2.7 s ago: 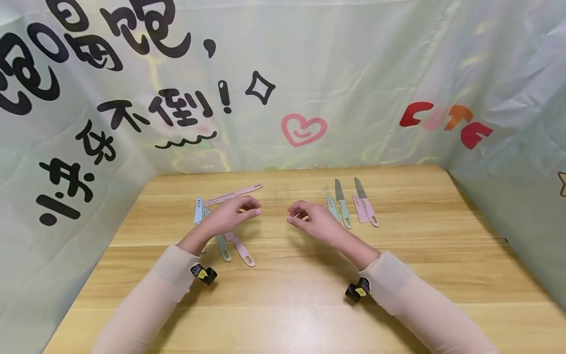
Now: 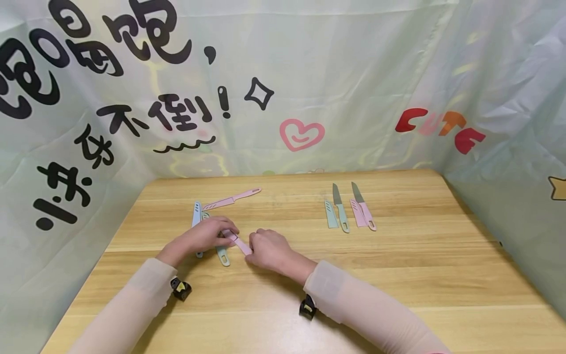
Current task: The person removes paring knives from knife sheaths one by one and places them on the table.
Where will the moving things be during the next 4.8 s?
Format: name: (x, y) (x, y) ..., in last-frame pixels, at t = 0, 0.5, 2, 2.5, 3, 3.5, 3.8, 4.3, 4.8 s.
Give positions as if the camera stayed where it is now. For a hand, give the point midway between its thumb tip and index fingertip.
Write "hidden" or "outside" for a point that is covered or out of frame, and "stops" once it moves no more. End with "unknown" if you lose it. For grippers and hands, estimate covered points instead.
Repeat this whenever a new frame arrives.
pink-handled paring knife: (241, 244) (243, 241) (254, 241) (256, 242) stops
left hand: (241, 239) (240, 239) (249, 238) (247, 237) (245, 234) (240, 219) (234, 215) (236, 221) (240, 227)
right hand: (255, 257) (258, 254) (252, 241) (252, 241) (255, 243) stops

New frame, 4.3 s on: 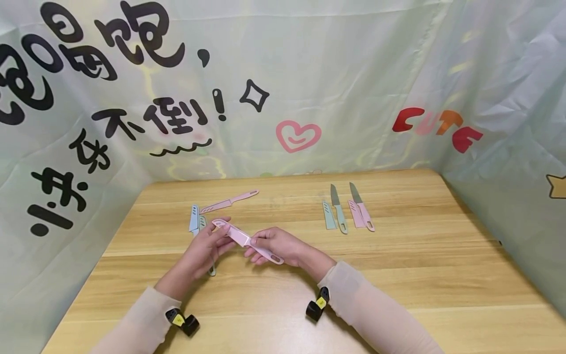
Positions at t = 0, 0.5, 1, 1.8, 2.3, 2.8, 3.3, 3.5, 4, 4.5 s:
pink-handled paring knife: (252, 244) (253, 248) (254, 252) (255, 252) (255, 253) (256, 253) (258, 252) stops
pink knife sheath: (233, 232) (233, 237) (234, 241) stops
left hand: (233, 223) (237, 230) (237, 235) stops
right hand: (252, 247) (252, 249) (253, 254) (254, 253) (255, 253) (257, 255) (259, 255) stops

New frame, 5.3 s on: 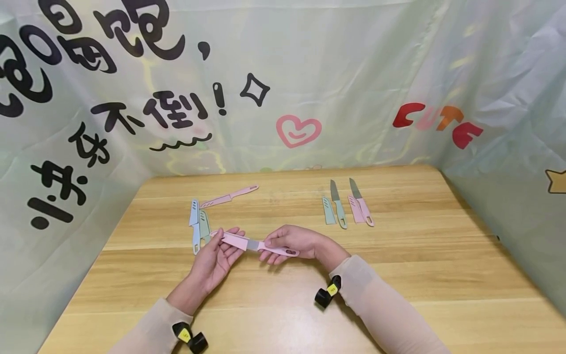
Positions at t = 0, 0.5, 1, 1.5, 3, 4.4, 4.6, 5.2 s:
pink-handled paring knife: (264, 247) (266, 246) (268, 246) (270, 246) (274, 242) (281, 236) (282, 234) (284, 228)
pink knife sheath: (233, 239) (231, 239) (231, 239) (231, 237) (223, 234) (223, 231) (225, 230) (227, 227)
left hand: (231, 231) (230, 230) (229, 229) (228, 229) (219, 224) (219, 222) (221, 221) (225, 218)
right hand: (266, 250) (268, 250) (271, 249) (274, 250) (279, 247) (287, 240) (287, 238) (289, 231)

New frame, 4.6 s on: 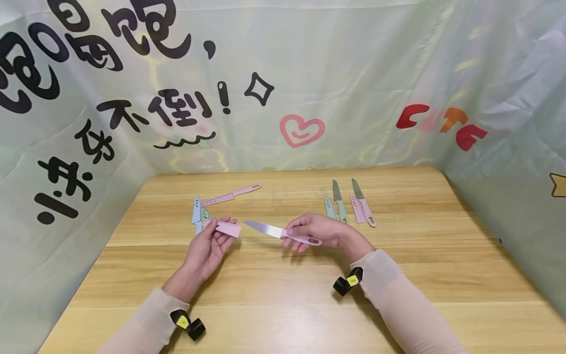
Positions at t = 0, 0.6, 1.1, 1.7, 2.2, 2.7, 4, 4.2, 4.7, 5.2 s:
pink-handled paring knife: (284, 233) (286, 227) (290, 218) (295, 207) (302, 201) (305, 197) (313, 197) (313, 196) (316, 198) (317, 199)
pink knife sheath: (227, 228) (229, 225) (233, 221) (246, 213) (256, 210) (262, 205) (284, 203) (288, 204) (295, 207) (300, 208)
left hand: (224, 219) (228, 216) (235, 213) (249, 205) (260, 201) (266, 195) (291, 196) (295, 197) (304, 201) (310, 203)
right hand: (290, 237) (291, 230) (294, 221) (300, 210) (306, 203) (310, 198) (316, 196) (317, 196) (320, 199) (320, 201)

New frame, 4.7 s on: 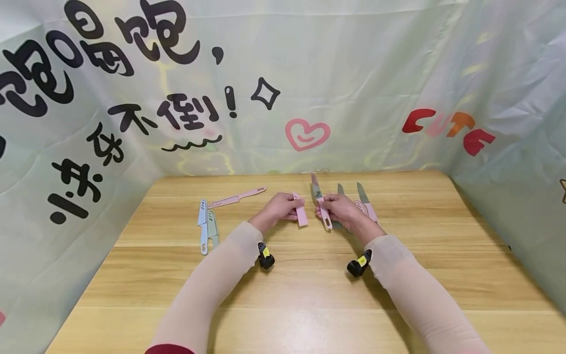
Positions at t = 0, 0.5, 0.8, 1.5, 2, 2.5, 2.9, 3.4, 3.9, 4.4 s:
pink knife sheath: (300, 210) (305, 211) (307, 212) (306, 213) (307, 214) (309, 216) stops

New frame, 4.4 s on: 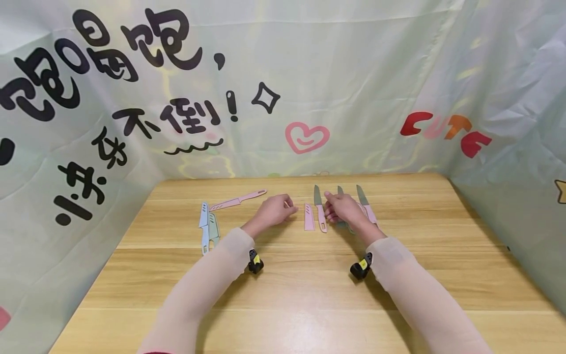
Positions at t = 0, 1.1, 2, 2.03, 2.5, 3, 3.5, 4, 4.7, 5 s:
pink paring knife with sheath: (239, 200) (239, 200) (239, 200) (239, 200) (239, 200) (237, 199) (240, 201) (244, 201) (258, 208) (262, 209)
left hand: (299, 210) (268, 205) (242, 199) (241, 199) (234, 196) (233, 202) (236, 204) (240, 206) (253, 211) (257, 212)
right hand: (330, 201) (310, 199) (292, 201) (292, 201) (287, 201) (281, 199) (280, 198) (278, 197) (275, 196) (275, 203)

